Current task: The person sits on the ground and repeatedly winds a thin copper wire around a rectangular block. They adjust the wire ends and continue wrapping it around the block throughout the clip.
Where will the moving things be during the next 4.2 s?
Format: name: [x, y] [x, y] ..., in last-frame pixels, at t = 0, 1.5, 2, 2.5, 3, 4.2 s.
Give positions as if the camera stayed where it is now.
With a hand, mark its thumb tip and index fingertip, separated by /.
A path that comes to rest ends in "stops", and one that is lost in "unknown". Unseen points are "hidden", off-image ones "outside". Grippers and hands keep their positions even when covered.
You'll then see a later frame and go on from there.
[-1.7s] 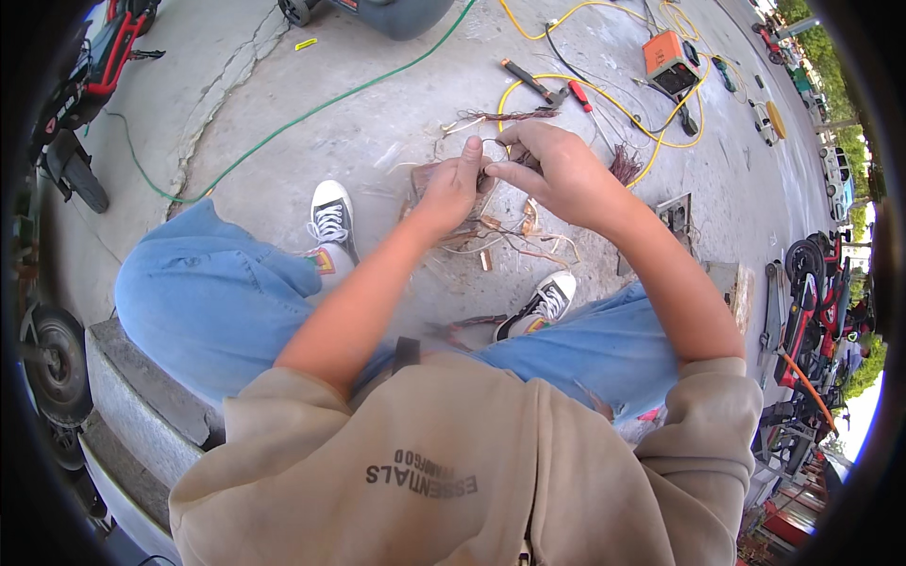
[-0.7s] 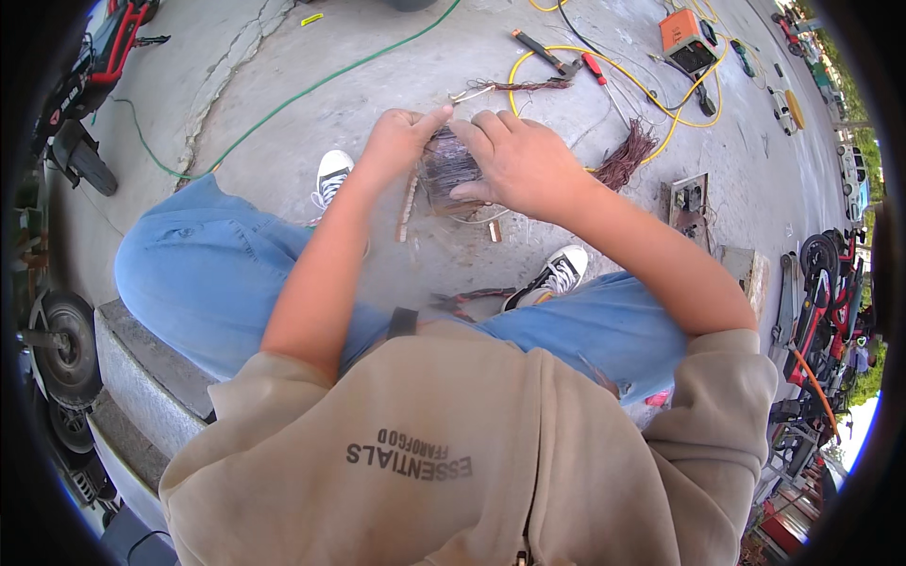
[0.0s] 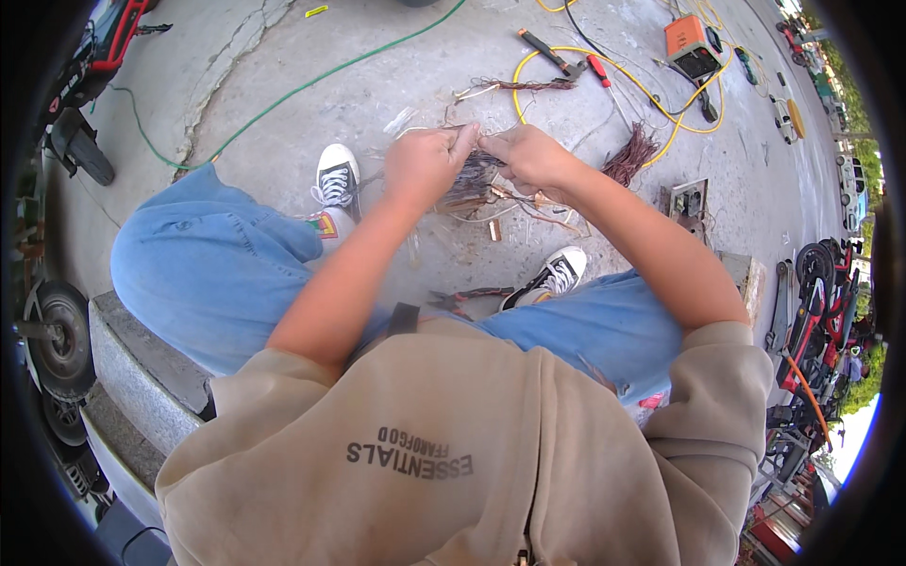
bundle of thin dark copper wire: [478, 141] [459, 148] [456, 127] [397, 158] [414, 177] [673, 116]
left hand: [476, 126]/[453, 150] [439, 128]/[428, 151] [451, 121]/[440, 133] [381, 174]/[386, 182] [404, 185]/[399, 192] [459, 188]/[447, 174]
right hand: [480, 145]/[492, 156] [481, 178]/[501, 155] [465, 126]/[480, 149] [504, 143]/[512, 155] [479, 163]/[474, 169] [737, 123]/[727, 130]

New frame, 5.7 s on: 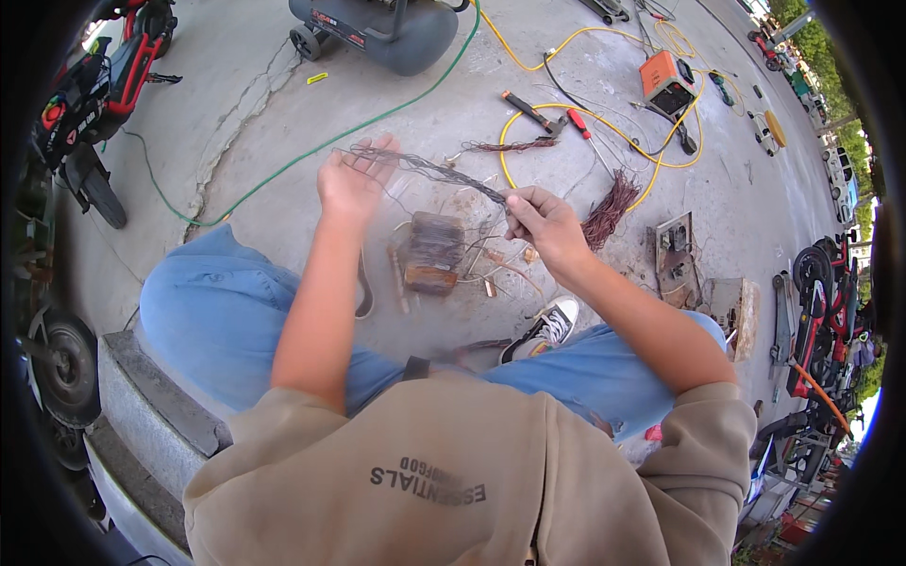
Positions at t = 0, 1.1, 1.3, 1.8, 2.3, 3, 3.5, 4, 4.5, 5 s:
bundle of thin dark copper wire: [442, 173] [431, 154] [442, 167] [417, 160] [452, 192] [399, 147] [375, 242] [470, 246] [473, 252] [474, 243]
left hand: [342, 148]/[371, 137] [422, 154]/[433, 178] [439, 167]/[436, 196] [412, 149]/[417, 186] [448, 179]/[427, 215] [390, 157]/[397, 180] [367, 240]/[362, 259] [410, 252]/[412, 254] [424, 255]/[424, 242] [399, 239]/[398, 241]
right hand: [509, 198]/[500, 202] [435, 139]/[441, 134] [442, 163]/[453, 155] [448, 178]/[444, 137] [462, 203]/[482, 190] [457, 195]/[463, 192] [464, 264]/[457, 238] [470, 261]/[465, 241] [473, 264]/[457, 252] [484, 249]/[477, 245]

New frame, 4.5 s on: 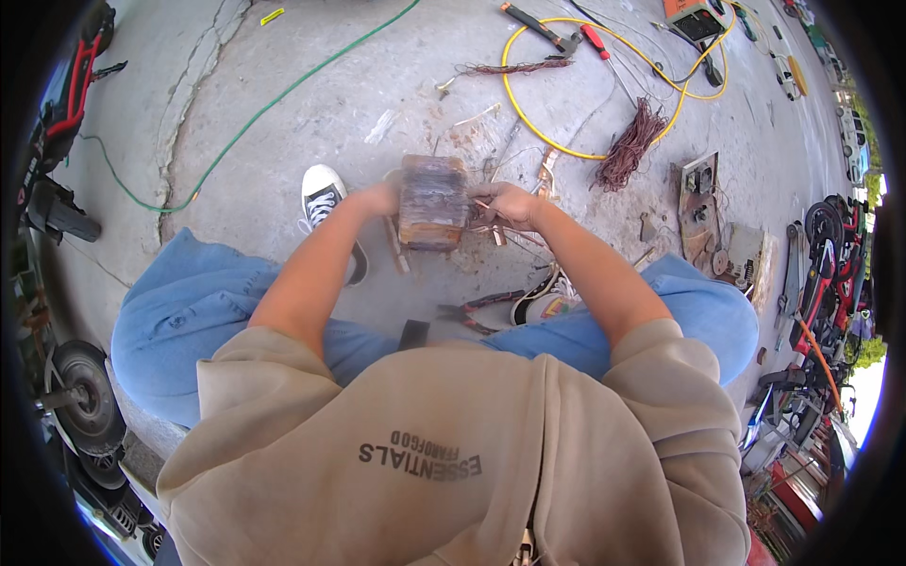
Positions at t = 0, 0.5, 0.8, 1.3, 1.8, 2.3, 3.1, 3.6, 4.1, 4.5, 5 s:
bundle of thin dark copper wire: [477, 198] [478, 187] [572, 137] [476, 71] [447, 82] [557, 31] [388, 122] [345, 105] [323, 125] [364, 143] [366, 200]
left hand: [421, 206]/[419, 187] [390, 186]/[389, 186] [456, 122]/[455, 117] [477, 47]/[510, 52] [396, 25]/[468, 42] [434, 46]/[464, 121] [388, 26]/[386, 68] [287, 56]/[328, 89] [228, 77]/[263, 80] [356, 99]/[380, 103] [351, 206]/[342, 216]
right hand: [478, 214]/[459, 198] [490, 194]/[481, 187] [639, 134]/[628, 123] [573, 151]/[568, 126] [548, 156]/[554, 134] [712, 87]/[710, 74] [399, 234]/[396, 153] [354, 185]/[372, 143] [380, 185]/[395, 181] [374, 180]/[374, 197] [493, 189]/[497, 192]

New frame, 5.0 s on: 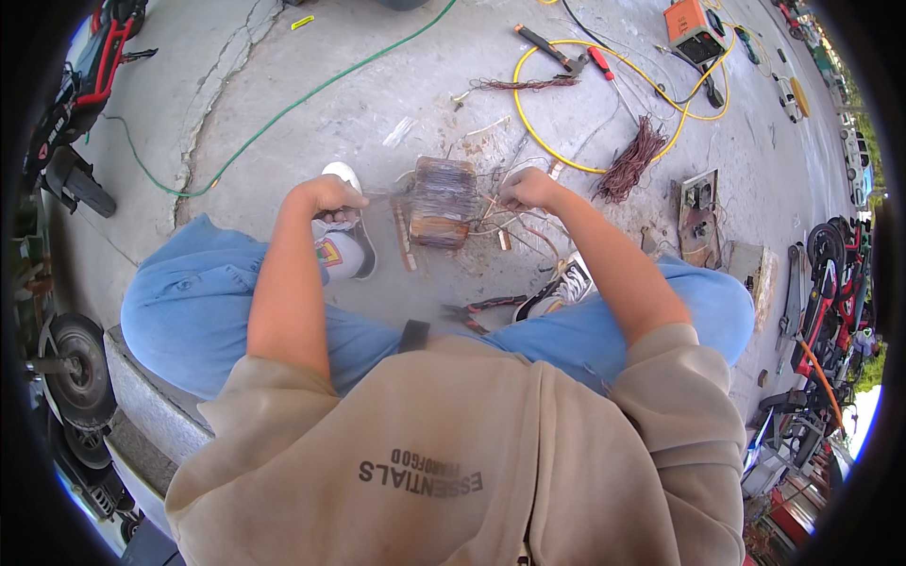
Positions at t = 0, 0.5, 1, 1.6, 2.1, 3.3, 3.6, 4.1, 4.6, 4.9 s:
bundle of thin dark copper wire: [379, 198] [389, 201] [479, 200] [553, 201] [624, 50] [463, 138] [463, 152] [461, 150] [447, 168] [408, 139]
left hand: [365, 202]/[356, 211] [365, 202]/[369, 199] [402, 199]/[408, 196] [420, 147]/[416, 148] [508, 103]/[518, 118] [450, 154]/[434, 148] [465, 162]/[450, 164] [453, 157]/[441, 178] [447, 180]/[429, 159] [384, 136]/[382, 165]
right hand: [500, 195]/[503, 200] [471, 204]/[456, 202] [474, 209]/[464, 201] [608, 195]/[604, 195] [697, 111]/[684, 103] [485, 172]/[482, 127] [499, 162]/[499, 132] [479, 177]/[491, 136] [478, 157]/[477, 191] [492, 154]/[497, 135]

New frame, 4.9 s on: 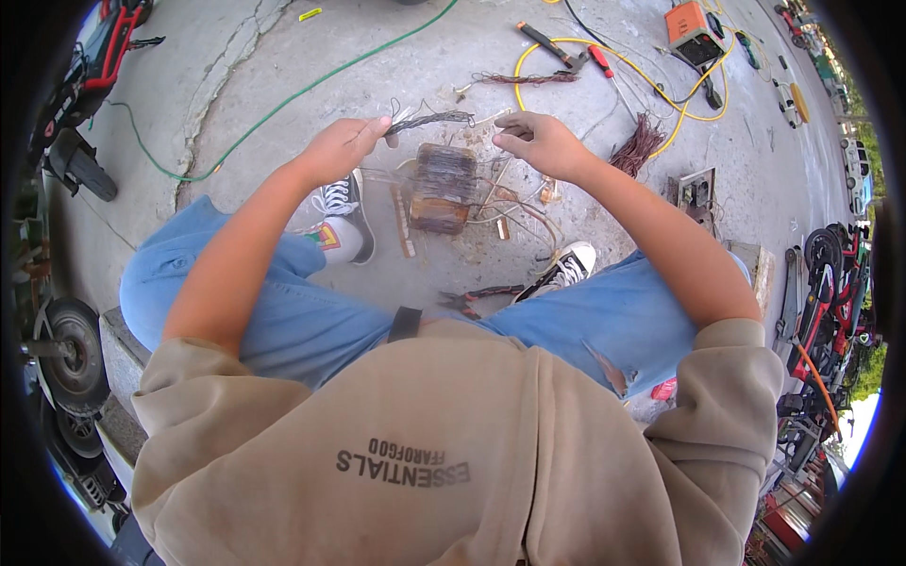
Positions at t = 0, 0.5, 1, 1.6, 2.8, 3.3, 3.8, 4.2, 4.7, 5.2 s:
bundle of thin dark copper wire: [411, 123] [448, 141] [437, 141] [407, 179] [605, 132] [636, 39] [420, 117] [399, 116] [355, 120] [386, 98]
left hand: [387, 119]/[384, 149] [439, 153]/[424, 161] [429, 151]/[420, 138] [399, 183]/[399, 181] [468, 126]/[469, 130] [480, 100]/[482, 117] [366, 82]/[372, 90] [335, 89]/[344, 102] [324, 88]/[339, 90] [376, 67]/[393, 98]
right hand: [492, 140]/[498, 122] [475, 152]/[480, 125] [472, 128]/[473, 168] [480, 184]/[475, 185] [647, 111]/[658, 118] [671, 43]/[666, 54] [472, 139]/[459, 132] [455, 160]/[440, 150] [353, 159]/[356, 113] [382, 77]/[398, 70]

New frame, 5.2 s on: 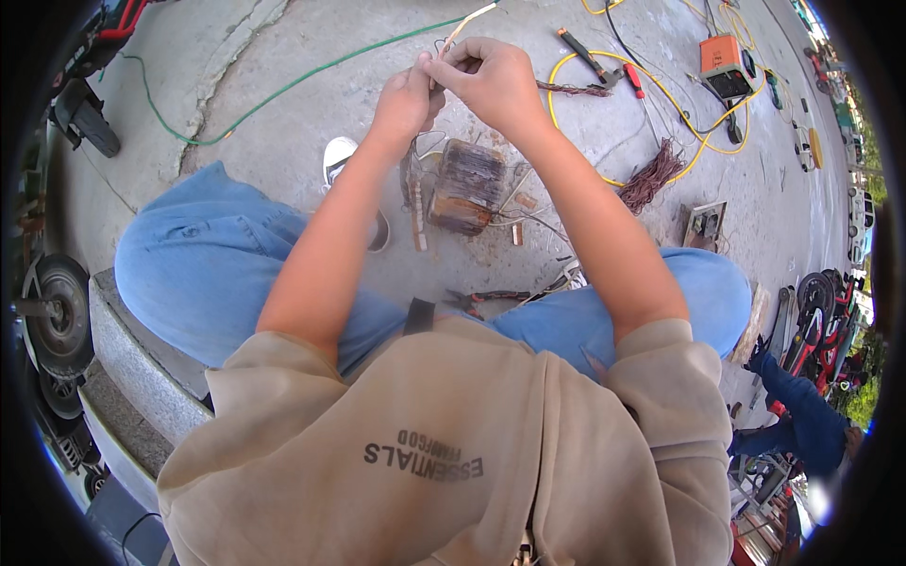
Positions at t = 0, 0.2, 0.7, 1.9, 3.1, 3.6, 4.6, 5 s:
bundle of thin dark copper wire: [429, 88] [421, 85] [438, 81] [520, 142] [493, 172] [503, 166] [481, 185] [493, 168]
left hand: [423, 54]/[436, 88] [413, 56]/[424, 93] [419, 50]/[428, 78] [513, 116]/[493, 157] [478, 131]/[462, 152] [497, 145]/[466, 167] [463, 132]/[458, 155] [470, 132]/[457, 161]
right hand: [431, 65]/[447, 61] [455, 46]/[466, 18] [432, 84]/[440, 91] [551, 150]/[562, 144] [508, 171]/[511, 194] [534, 192]/[535, 172] [496, 186]/[488, 211] [505, 184]/[525, 182]

